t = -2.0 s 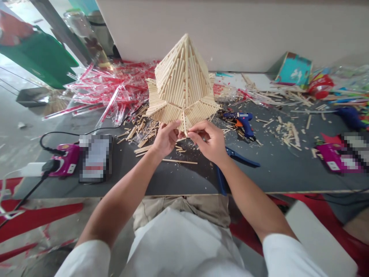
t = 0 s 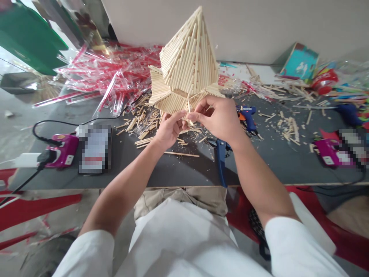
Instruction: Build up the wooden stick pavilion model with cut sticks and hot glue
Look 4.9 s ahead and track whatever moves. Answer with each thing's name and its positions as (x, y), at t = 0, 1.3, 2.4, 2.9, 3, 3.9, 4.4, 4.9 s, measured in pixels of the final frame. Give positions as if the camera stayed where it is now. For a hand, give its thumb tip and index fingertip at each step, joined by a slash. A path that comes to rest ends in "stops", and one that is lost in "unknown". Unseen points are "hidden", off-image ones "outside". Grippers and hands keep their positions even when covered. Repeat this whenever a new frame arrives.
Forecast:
wooden stick pavilion model: (186, 75) (187, 72) (185, 72) (181, 72) (180, 73) (177, 75) stops
blue-handled cutting pliers: (221, 154) (221, 154) (221, 154) (221, 154) (221, 154) (227, 153) (230, 148) (233, 146)
left hand: (186, 111)/(183, 115) (165, 91)/(162, 95) (179, 135)/(177, 137) (161, 123)/(162, 118) (165, 128)/(167, 125) (175, 137)/(175, 139) (169, 137)/(174, 138) (175, 136)/(176, 138)
right hand: (185, 116)/(198, 117) (221, 97)/(220, 107) (210, 105)/(210, 96) (201, 108)/(199, 105) (200, 109)/(197, 105) (219, 164)/(237, 144) (233, 157)/(237, 148) (231, 153)/(225, 151)

